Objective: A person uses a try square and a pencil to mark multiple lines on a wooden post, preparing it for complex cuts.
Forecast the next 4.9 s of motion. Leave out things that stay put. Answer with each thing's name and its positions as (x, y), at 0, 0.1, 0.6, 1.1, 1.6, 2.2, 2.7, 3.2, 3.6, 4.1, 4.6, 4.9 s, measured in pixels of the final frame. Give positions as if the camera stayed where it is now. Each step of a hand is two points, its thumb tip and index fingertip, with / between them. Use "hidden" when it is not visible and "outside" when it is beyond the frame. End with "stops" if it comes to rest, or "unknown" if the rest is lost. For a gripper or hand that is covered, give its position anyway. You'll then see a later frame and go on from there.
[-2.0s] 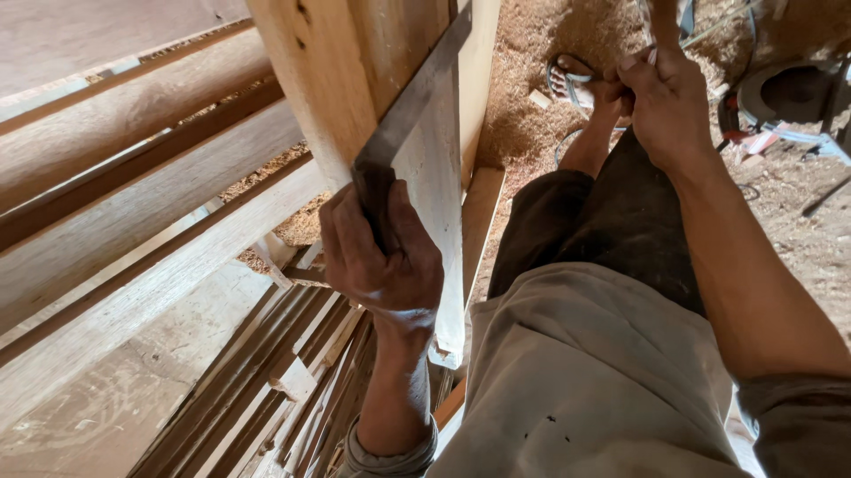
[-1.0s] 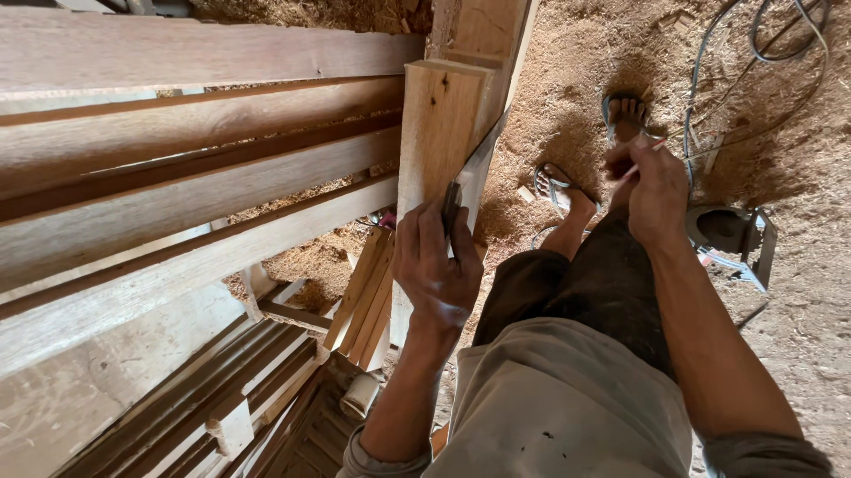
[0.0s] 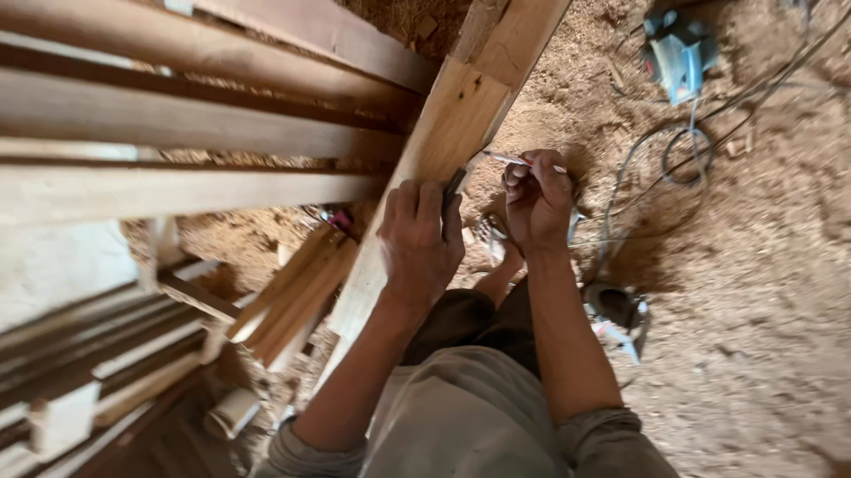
red and white pencil: (523, 162) (524, 161) (519, 156) (524, 159) (537, 157) (526, 175) (552, 184) (643, 177) (626, 181) (589, 167) (541, 148) (531, 152)
left hand: (455, 193)/(442, 192) (454, 192)/(441, 193) (451, 201)/(437, 203) (457, 200)/(440, 202) (455, 197)/(444, 203) (460, 197)/(452, 204) (460, 199)/(453, 207) (460, 192)/(453, 193) (464, 186)/(456, 179) (463, 189)/(458, 185) stops
right hand: (542, 159)/(531, 160) (542, 157)/(530, 159) (535, 154)/(522, 151) (536, 155)/(526, 153) (549, 150)/(537, 153) (517, 163)/(512, 166) (556, 171)/(532, 172) (654, 170)/(635, 169) (635, 170)/(616, 171) (592, 154)/(576, 158) (539, 137)/(532, 140) (529, 141)/(522, 147)

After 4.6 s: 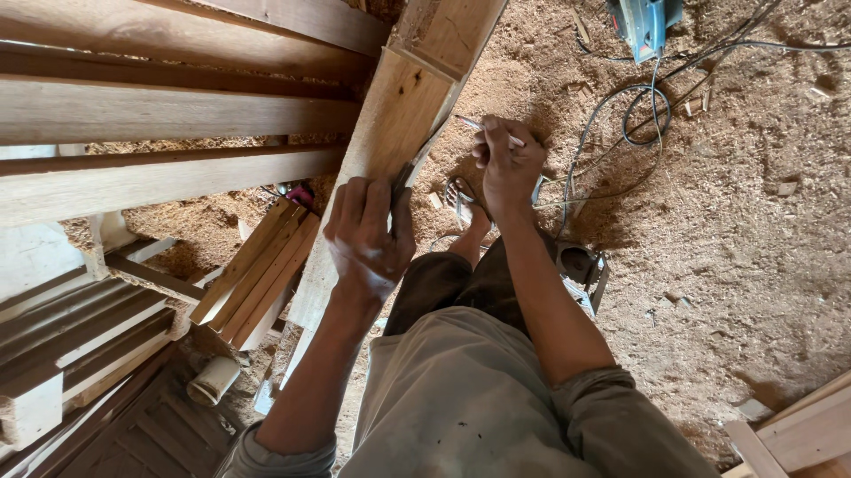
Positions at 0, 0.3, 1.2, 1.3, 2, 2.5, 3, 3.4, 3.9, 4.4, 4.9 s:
steel try square with dark handle: (416, 158) (415, 162) (420, 159) (421, 155) (418, 157) (421, 157) (437, 135) (443, 126) stops
red and white pencil: (489, 130) (480, 134) (498, 134) (492, 131) (477, 134) (499, 169) (614, 144) (592, 138) (516, 103) (495, 106) (507, 136)
left hand: (403, 185)/(396, 184) (408, 186)/(398, 185) (409, 185)/(399, 180) (409, 185)/(399, 179) (409, 182)/(396, 188) (411, 183)/(397, 189) (423, 160)/(415, 153) (429, 150)/(418, 148) (422, 150)/(416, 160) (425, 147)/(418, 150) (425, 146)/(420, 146)
right hand: (487, 119)/(480, 121) (477, 122)/(472, 128) (497, 120)/(486, 126) (488, 118)/(481, 125) (476, 120)/(467, 128) (499, 153)/(476, 162) (627, 129)/(601, 132) (599, 120)/(577, 126) (515, 91)/(505, 97) (495, 96)/(483, 111) (502, 118)/(484, 128)

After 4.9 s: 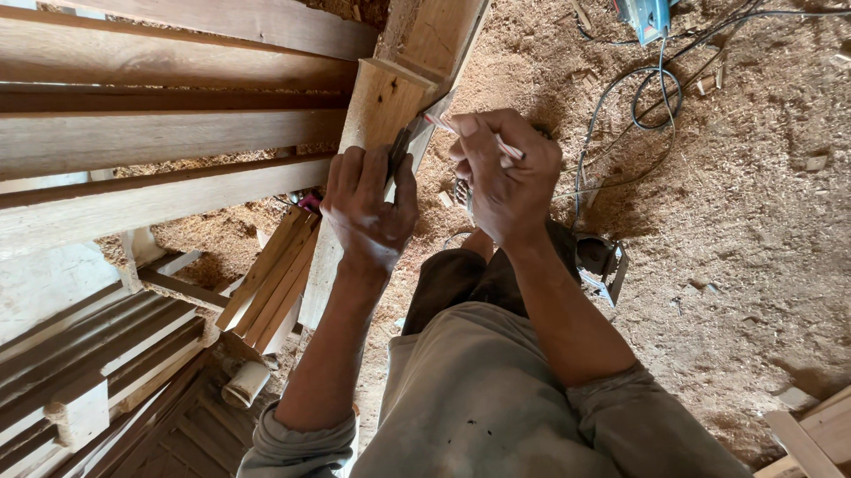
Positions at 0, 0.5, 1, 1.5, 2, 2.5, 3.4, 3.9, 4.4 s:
steel try square with dark handle: (414, 127) (414, 128) (415, 128) (413, 129) (411, 131) (452, 228) (264, 296) (344, 367) (327, 342)
red and white pencil: (473, 137) (485, 103) (471, 128) (481, 114) (490, 104) (442, 145) (322, 245) (294, 279) (291, 295)
left hand: (401, 152)/(397, 152) (404, 155)/(394, 157) (402, 154)/(394, 158) (400, 157)/(393, 165) (396, 161)/(393, 165) (456, 234)/(451, 231) (322, 339)/(326, 330) (378, 375)/(382, 364) (375, 351)/(380, 333)
right hand: (465, 120)/(451, 131) (480, 90)/(471, 102) (468, 112)/(456, 123) (492, 104)/(478, 109) (501, 93)/(486, 96) (593, 144)/(588, 162) (321, 254)/(335, 253) (307, 292)/(307, 284) (302, 308)/(307, 278)

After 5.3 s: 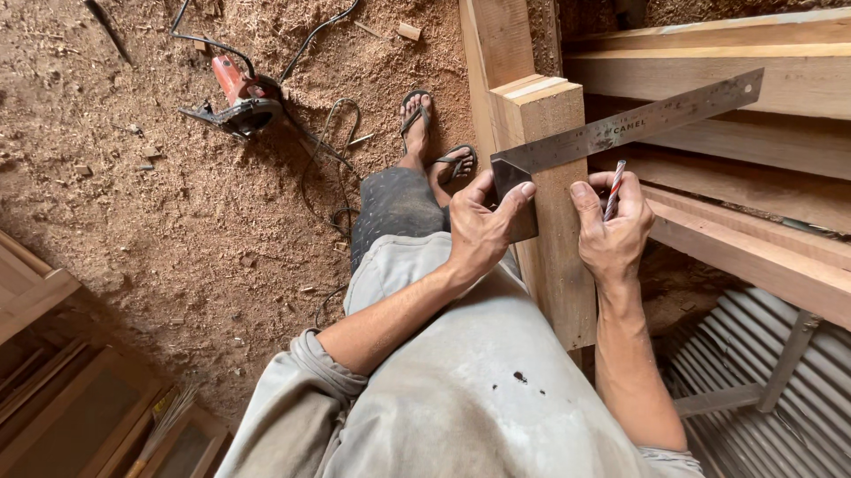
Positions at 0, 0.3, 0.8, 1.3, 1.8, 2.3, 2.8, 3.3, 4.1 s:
red and white pencil: (614, 190) (613, 189) (680, 161) (571, 128) (651, 100) (736, 110) (635, 206) (641, 207) (646, 211)
left hand: (532, 182)/(524, 188) (535, 178)/(527, 184) (534, 179)/(527, 187) (534, 178)/(528, 173) (533, 177)/(529, 180) (533, 177)/(525, 177) (533, 187)/(526, 189) (534, 197)/(531, 195) (529, 169)/(528, 162)
right hand: (580, 185)/(593, 183) (577, 183)/(592, 183) (659, 164)/(639, 170) (552, 125)/(554, 131) (647, 90)/(686, 101) (724, 87)/(709, 109) (634, 182)/(609, 221) (647, 179)/(617, 211) (647, 184)/(624, 217)

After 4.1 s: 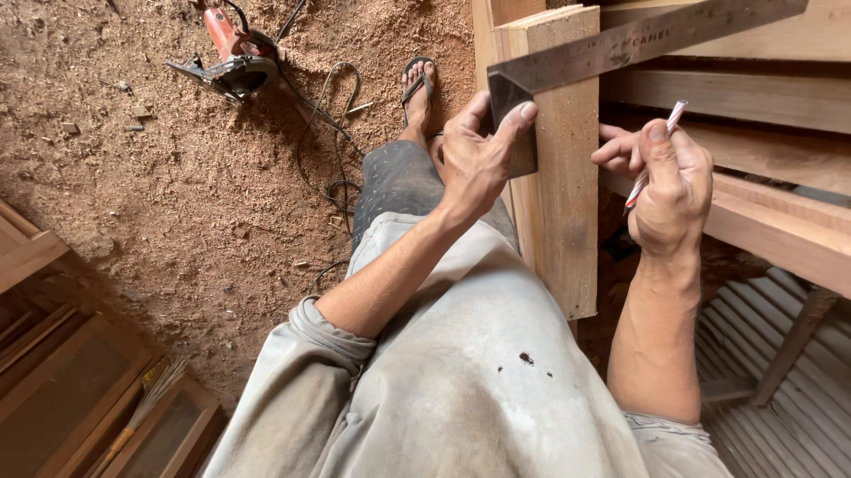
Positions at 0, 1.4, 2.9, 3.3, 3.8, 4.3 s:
steel try square with dark handle: (598, 54) (611, 266) (558, 284) (553, 292) (560, 297) (572, 286)
red and white pencil: (656, 157) (566, 319) (511, 308) (512, 313) (513, 316) (510, 307)
left hand: (528, 105)/(528, 102) (543, 299)/(570, 290) (487, 264)/(552, 288) (491, 271)/(549, 285) (496, 280)/(551, 290) (496, 270)/(551, 290)
right hand: (660, 123)/(631, 166) (547, 300)/(542, 313) (525, 293)/(517, 288) (529, 302)/(507, 296) (530, 307)/(509, 293) (528, 299)/(520, 284)

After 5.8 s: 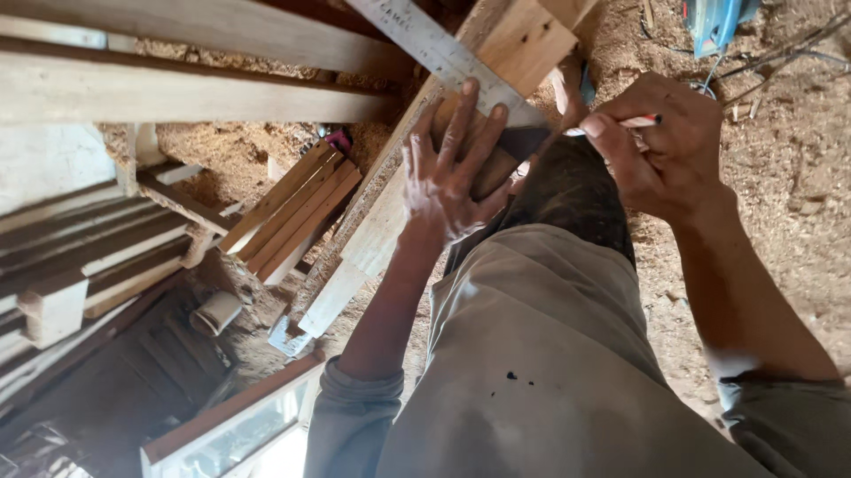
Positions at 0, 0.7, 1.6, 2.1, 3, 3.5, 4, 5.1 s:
steel try square with dark handle: (456, 65) (486, 39) (476, 36) (473, 37) (475, 73) (317, 300) (349, 245) (346, 257)
red and white pencil: (613, 126) (676, 125) (540, 3) (553, 11) (575, 143) (380, 213) (370, 184) (370, 204)
left hand: (526, 180)/(500, 112) (537, 159)/(520, 83) (535, 157)/(519, 84) (542, 153)/(522, 84) (529, 160)/(510, 115) (359, 320)/(371, 324) (405, 262)/(409, 255) (391, 270)/(402, 263)
right hand: (591, 110)/(602, 133) (677, 109)/(641, 126) (520, 14)/outside (526, 8)/outside (535, 153)/(564, 169) (374, 223)/(379, 212) (393, 206)/(378, 186) (391, 215)/(378, 204)

